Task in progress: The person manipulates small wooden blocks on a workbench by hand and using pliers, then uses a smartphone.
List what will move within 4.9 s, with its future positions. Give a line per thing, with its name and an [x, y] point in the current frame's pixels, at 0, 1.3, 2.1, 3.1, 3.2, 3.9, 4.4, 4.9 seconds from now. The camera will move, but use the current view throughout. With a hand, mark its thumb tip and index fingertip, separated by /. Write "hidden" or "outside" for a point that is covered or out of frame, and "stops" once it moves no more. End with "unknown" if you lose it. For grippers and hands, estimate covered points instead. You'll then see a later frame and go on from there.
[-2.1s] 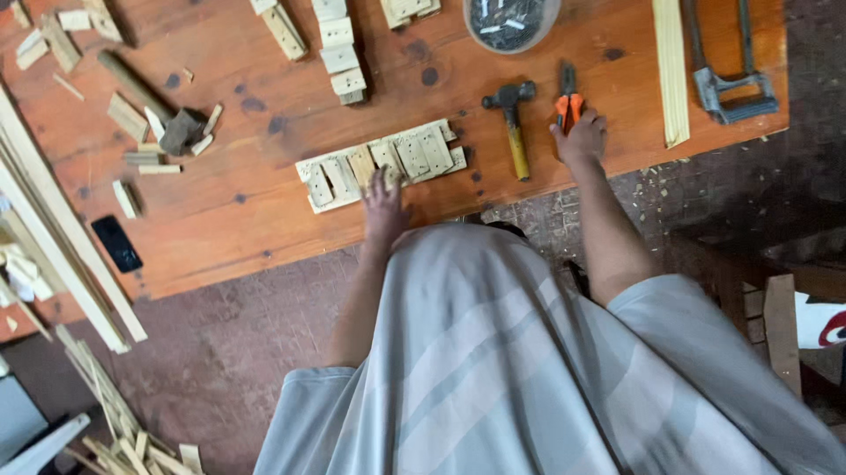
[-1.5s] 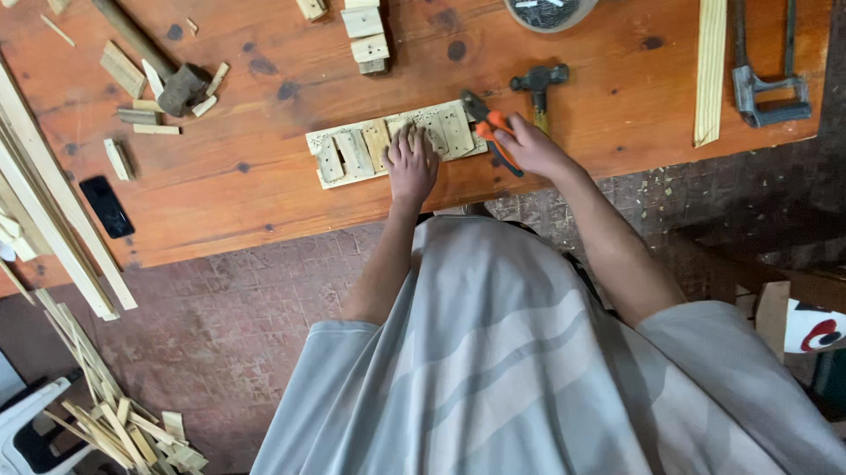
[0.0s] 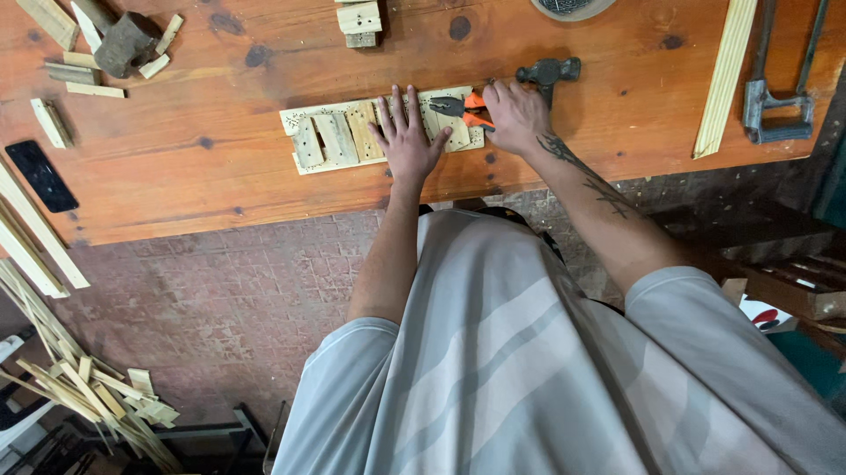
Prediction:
orange-handled pliers: [469, 110] [583, 19] [465, 137] [462, 122] [462, 120] [465, 117] [519, 90] [571, 17]
left hand: [454, 126]/[410, 88] [455, 142]/[411, 87] [435, 115]/[400, 71] [438, 106]/[408, 58] [437, 105]/[413, 57] [441, 112]/[430, 60] [438, 111]/[428, 60] [440, 138]/[401, 79]
right hand: [490, 128]/[492, 97] [568, 53]/[572, 36] [452, 163]/[483, 143] [465, 158]/[486, 130] [463, 157]/[485, 131] [463, 158]/[485, 119] [487, 120]/[523, 101] [559, 35]/[560, 25]

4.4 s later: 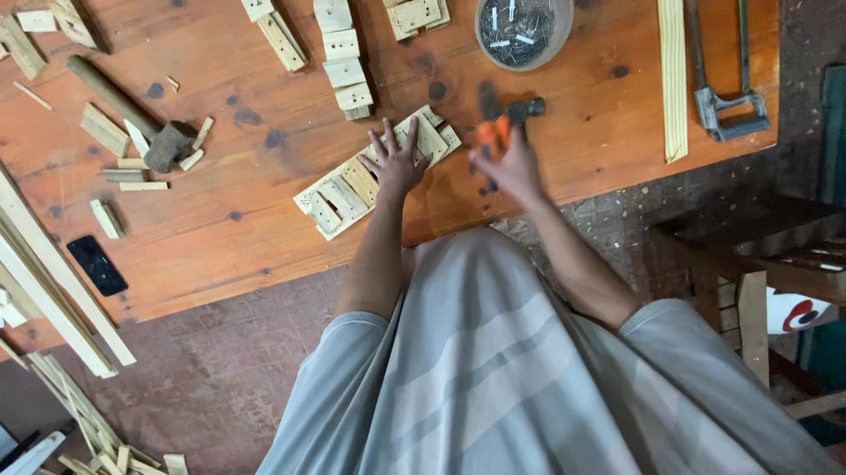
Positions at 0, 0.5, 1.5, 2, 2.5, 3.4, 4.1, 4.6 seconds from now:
orange-handled pliers: [493, 129] [524, 67] [491, 176] [472, 169] [429, 177] [444, 157] [500, 82] [458, 153]
small drilled wooden block: [428, 137] [428, 137] [214, 262] [195, 267] stops
left hand: [430, 158]/[414, 119] [435, 180]/[394, 137] [243, 256]/[187, 269] [228, 214]/[212, 225] [401, 173]/[377, 144] [409, 168]/[388, 140] [408, 162]/[374, 139] [426, 186]/[398, 141]
right hand: [470, 158]/[499, 138] [516, 82]/[516, 74] [466, 183]/[486, 183] [451, 188]/[474, 180] [418, 208]/[448, 187] [433, 187]/[445, 169] [482, 99]/[487, 94] [440, 177]/[467, 170]

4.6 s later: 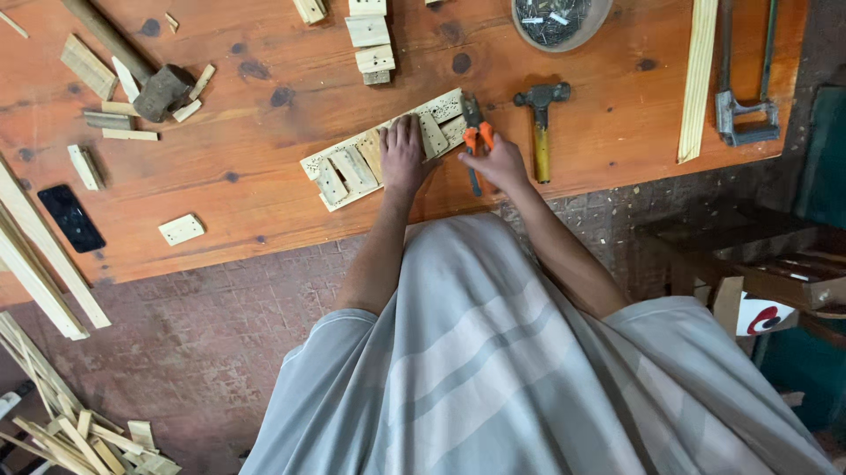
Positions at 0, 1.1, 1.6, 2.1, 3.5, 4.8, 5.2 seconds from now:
orange-handled pliers: [477, 133] [492, 147] [511, 160] [448, 144] [434, 138] stops
small drilled wooden block: [431, 133] [305, 157] [176, 226] stops
left hand: [438, 165]/[414, 115] [332, 162]/[283, 152] [199, 217]/[165, 241] [335, 160]/[313, 158] [422, 151]/[401, 117] stops
right hand: [457, 157]/[484, 152] [476, 164]/[495, 160] [492, 168]/[518, 177] [433, 169]/[464, 156] [435, 148]/[445, 142] [409, 154]/[443, 154] [411, 153]/[446, 147]

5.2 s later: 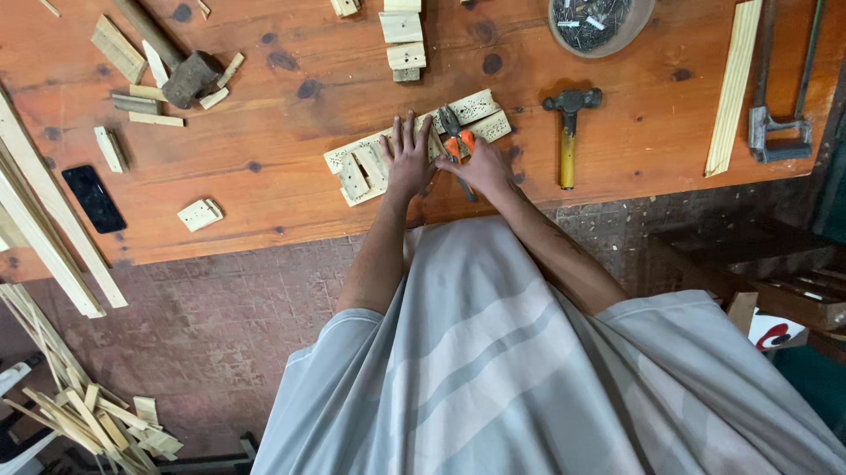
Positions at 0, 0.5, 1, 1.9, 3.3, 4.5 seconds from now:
orange-handled pliers: [457, 140] [456, 144] [457, 144] [460, 141] [606, 38] [441, 135]
left hand: [443, 158]/[429, 117] [440, 159]/[430, 117] [442, 159]/[429, 118] [446, 161]/[428, 119] [450, 177]/[407, 117] [428, 156]/[380, 126]
right hand: [438, 156]/[472, 151] [432, 158]/[465, 157] [438, 157]/[472, 155] [455, 169]/[479, 154] [595, 41]/[592, 48] [468, 152]/[458, 118]

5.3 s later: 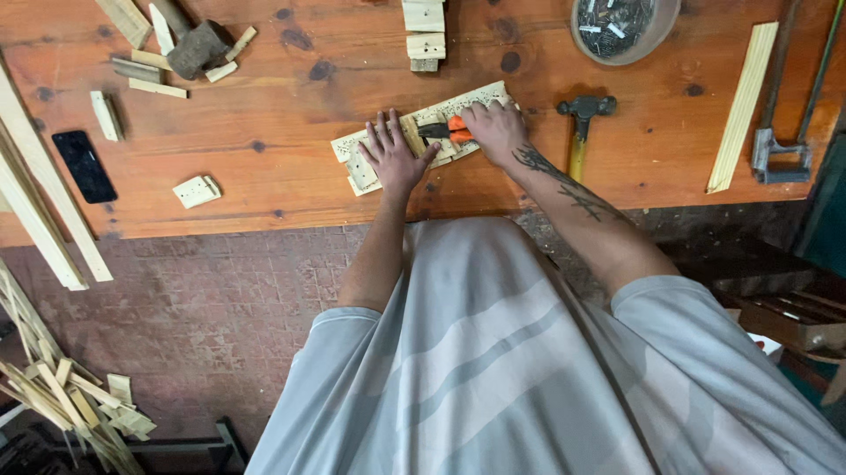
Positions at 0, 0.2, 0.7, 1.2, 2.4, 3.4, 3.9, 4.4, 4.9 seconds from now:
orange-handled pliers: [453, 129] [464, 120] [605, 60] [565, 104] [460, 162] [611, 58] [541, 119] [454, 164] [452, 160]
left hand: [440, 147]/[391, 110] [442, 148]/[392, 111] [434, 141]/[392, 111] [440, 143]/[393, 113] [436, 140]/[395, 111] [439, 145]/[396, 111] [438, 147]/[395, 115] [420, 141]/[396, 108] [425, 177]/[411, 114]
right hand: [484, 130]/[471, 117] [474, 159]/[480, 127] [602, 71]/[599, 70] [538, 120]/[556, 116] [453, 185]/[476, 172] [600, 71]/[602, 51] [521, 127]/[527, 138] [438, 191]/[474, 176] [433, 187]/[473, 169]

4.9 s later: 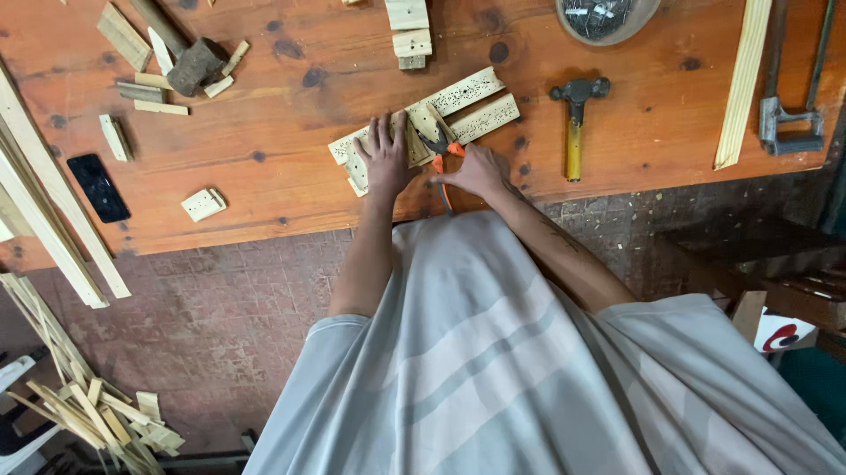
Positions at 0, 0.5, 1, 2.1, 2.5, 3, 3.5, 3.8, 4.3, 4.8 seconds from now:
orange-handled pliers: [446, 153] [450, 143] [457, 142] [452, 139] [448, 135] [569, 44] [595, 40] [556, 101] [535, 121] [557, 129]
small drilled wooden block: [427, 124] [427, 124] [427, 124] [427, 124] [427, 124] [427, 124] [408, 118] [242, 187] [188, 204] [196, 187]
left hand: [422, 174]/[402, 111] [437, 158]/[440, 165] [454, 173]/[461, 168] [426, 139]/[409, 110] [428, 137]/[410, 111] [440, 127]/[415, 101] [408, 115]/[402, 120] [262, 185]/[261, 192] [217, 205]/[221, 214] [234, 187]/[171, 190]
right hand: [428, 181]/[468, 162] [441, 162]/[468, 163] [448, 182]/[478, 141] [458, 171]/[471, 139] [447, 167]/[464, 145] [574, 46]/[553, 59] [600, 44]/[598, 71] [556, 113]/[555, 128] [534, 141]/[538, 144] [556, 145]/[564, 142]

